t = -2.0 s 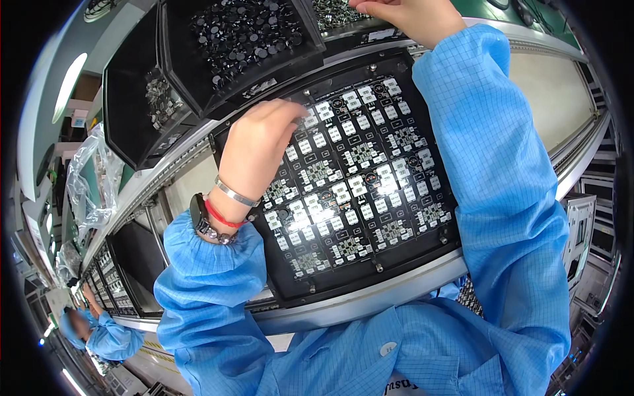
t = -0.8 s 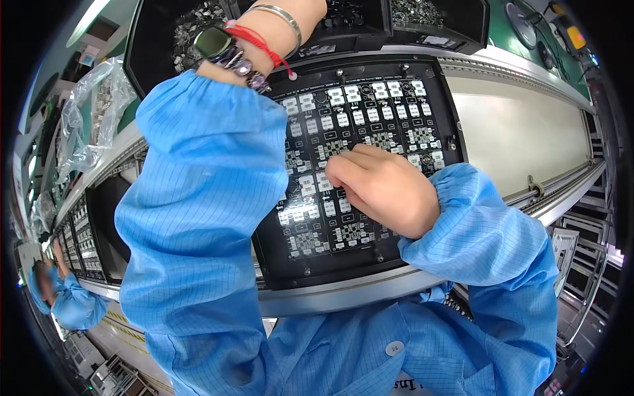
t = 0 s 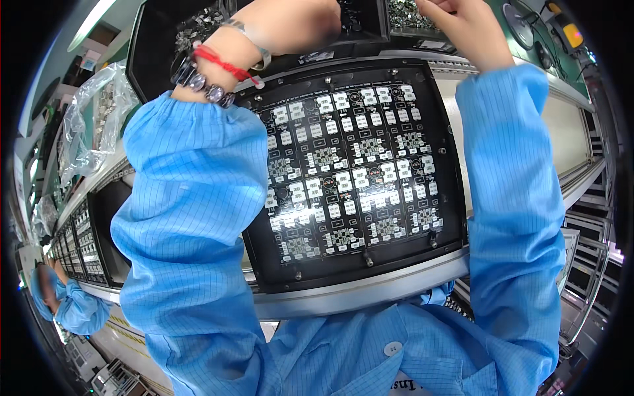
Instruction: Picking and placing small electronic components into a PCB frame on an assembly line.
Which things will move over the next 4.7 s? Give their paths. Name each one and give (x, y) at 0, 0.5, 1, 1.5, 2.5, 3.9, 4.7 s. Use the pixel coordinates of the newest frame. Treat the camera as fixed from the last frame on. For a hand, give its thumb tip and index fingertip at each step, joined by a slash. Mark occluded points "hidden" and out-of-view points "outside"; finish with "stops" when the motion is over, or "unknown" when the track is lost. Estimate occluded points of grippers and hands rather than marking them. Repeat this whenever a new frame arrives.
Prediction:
small round black component: hidden hidden (304, 137) (316, 165) (330, 174) hidden hidden
small silver metal component: hidden hidden hidden hidden (436, 31) (443, 37) (375, 99)
left hand: (317, 26)/(333, 24) (318, 131)/(344, 102) (297, 138)/(307, 120) (307, 172)/(313, 152) (318, 181)/(338, 149) (290, 188)/(309, 144) (240, 109)/(247, 86)
right hand: (425, 15)/(424, 8) (407, 20)/(404, 16) (431, 19)/(428, 19) (441, 30)/(439, 30) (442, 34)/(440, 33) (445, 39)/(444, 36) (380, 101)/(379, 98)

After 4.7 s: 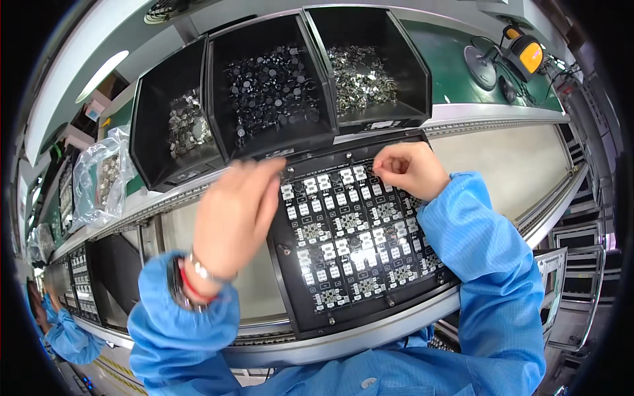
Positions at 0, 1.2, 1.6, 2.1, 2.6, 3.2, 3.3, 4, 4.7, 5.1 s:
small round black component: hidden (332, 129) (364, 167) (366, 168) (376, 172) hidden hidden hidden hidden hidden
small silver metal component: hidden hidden hidden (396, 86) (395, 87) (401, 94) (401, 90) (381, 236) hidden hidden
left hand: (272, 187)/(277, 167) (318, 133)/(329, 125) (358, 176)/(371, 160) (355, 171)/(373, 159) (351, 173)/(376, 171) (362, 178)/(377, 171) (364, 171)/(373, 166) (309, 126)/(316, 120) (313, 119)/(323, 113) (320, 124)/(327, 111)
right hand: (379, 173)/(378, 171) (363, 103)/(358, 96) (380, 86)/(371, 83) (402, 87)/(396, 79) (403, 87)/(397, 82) (407, 95)/(404, 92) (413, 96)/(408, 93) (391, 239)/(385, 232) (381, 106)/(376, 95) (379, 107)/(376, 102)

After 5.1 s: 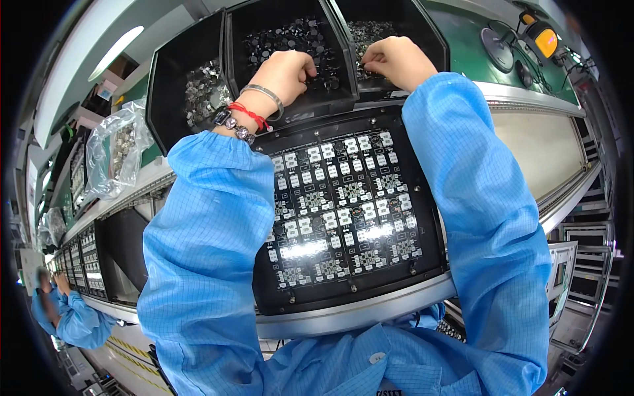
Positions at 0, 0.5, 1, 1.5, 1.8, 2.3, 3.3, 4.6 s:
small round black component: hidden (310, 67) (347, 204) (346, 215) (347, 214) hidden hidden hidden
small silver metal component: hidden (377, 62) (412, 88) (417, 104) (415, 110) (415, 109) (353, 144) hidden
left hand: (300, 86)/(308, 72) (304, 68)/(314, 53) (335, 211)/(346, 198) (337, 222)/(347, 208) (336, 219)/(347, 206) (338, 227)/(351, 215) (327, 84)/(333, 79) (342, 134)/(351, 122)
right hand: (368, 66)/(366, 60) (385, 61)/(378, 56) (420, 90)/(415, 84) (425, 109)/(421, 104) (423, 114)/(418, 109) (422, 116)/(416, 111) (366, 144)/(358, 138) (385, 64)/(382, 56)

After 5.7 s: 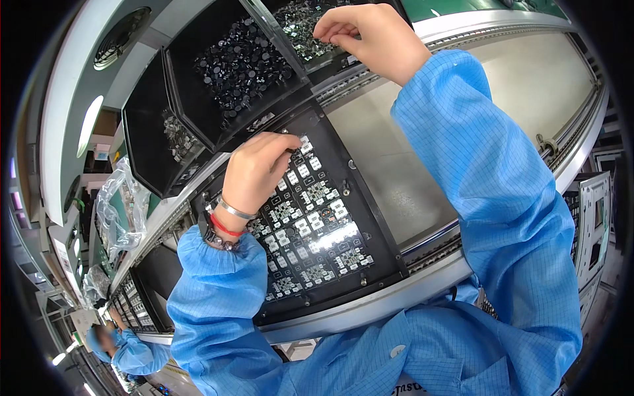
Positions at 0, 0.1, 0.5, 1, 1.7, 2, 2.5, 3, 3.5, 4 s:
small silver metal component: (327, 40) (327, 39) (337, 38) (337, 175) (333, 212) (327, 215) hidden hidden hidden hidden
small round black component: hidden hidden hidden hidden hidden hidden hidden (286, 162) (311, 219) (312, 220)
left hand: (286, 154)/(295, 144) (287, 154)/(296, 145) (288, 153)/(297, 149) (281, 116)/(286, 105) (249, 59)/(251, 60) (247, 60)/(248, 62) (246, 62)/(247, 55) (277, 175)/(279, 155) (311, 228)/(302, 205) (311, 227)/(307, 204)
right hand: (339, 38)/(323, 31) (340, 37)/(324, 28) (348, 39)/(335, 15) (347, 173)/(324, 156) (344, 207)/(320, 200) (341, 210)/(318, 206) (344, 177)/(325, 168) (348, 172)/(330, 163) stops

